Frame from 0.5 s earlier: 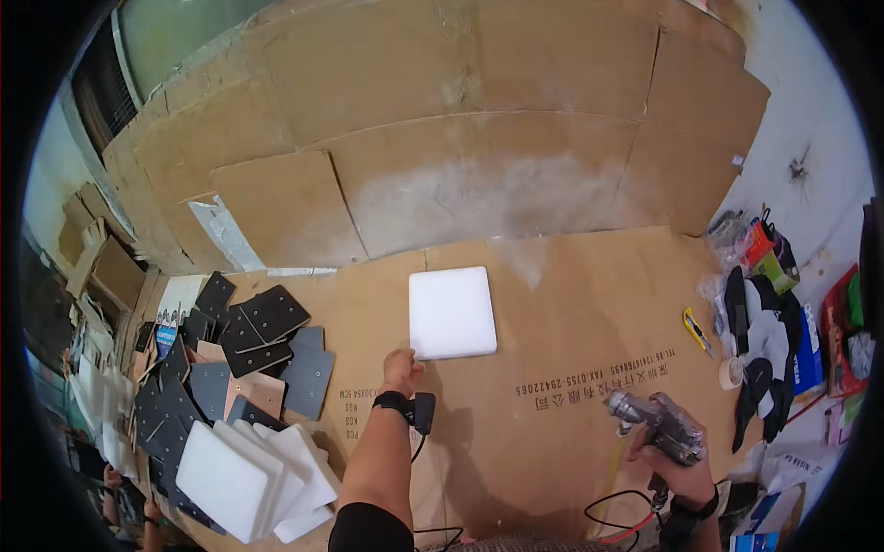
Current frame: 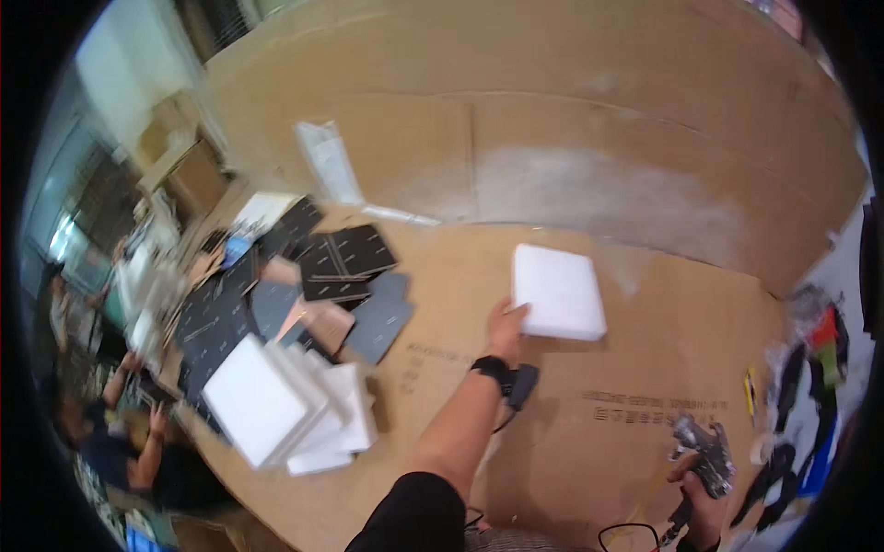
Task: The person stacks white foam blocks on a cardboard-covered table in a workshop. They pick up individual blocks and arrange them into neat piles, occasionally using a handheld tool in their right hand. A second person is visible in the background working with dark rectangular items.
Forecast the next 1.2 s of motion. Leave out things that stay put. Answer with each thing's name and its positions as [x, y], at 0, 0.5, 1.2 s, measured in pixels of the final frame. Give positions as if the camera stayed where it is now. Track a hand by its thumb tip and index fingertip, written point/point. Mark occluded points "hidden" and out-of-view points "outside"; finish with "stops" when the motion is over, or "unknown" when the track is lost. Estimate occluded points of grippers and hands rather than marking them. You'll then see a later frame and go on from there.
white square foam block: [558, 291] [247, 375] [242, 415]
metal spray gun: [706, 453] [710, 424] hidden
left hand: [527, 304]/[517, 296] [236, 444]/[227, 432] outside
right hand: [687, 477]/[704, 441] [699, 439]/[706, 422] [629, 404]/[642, 373]

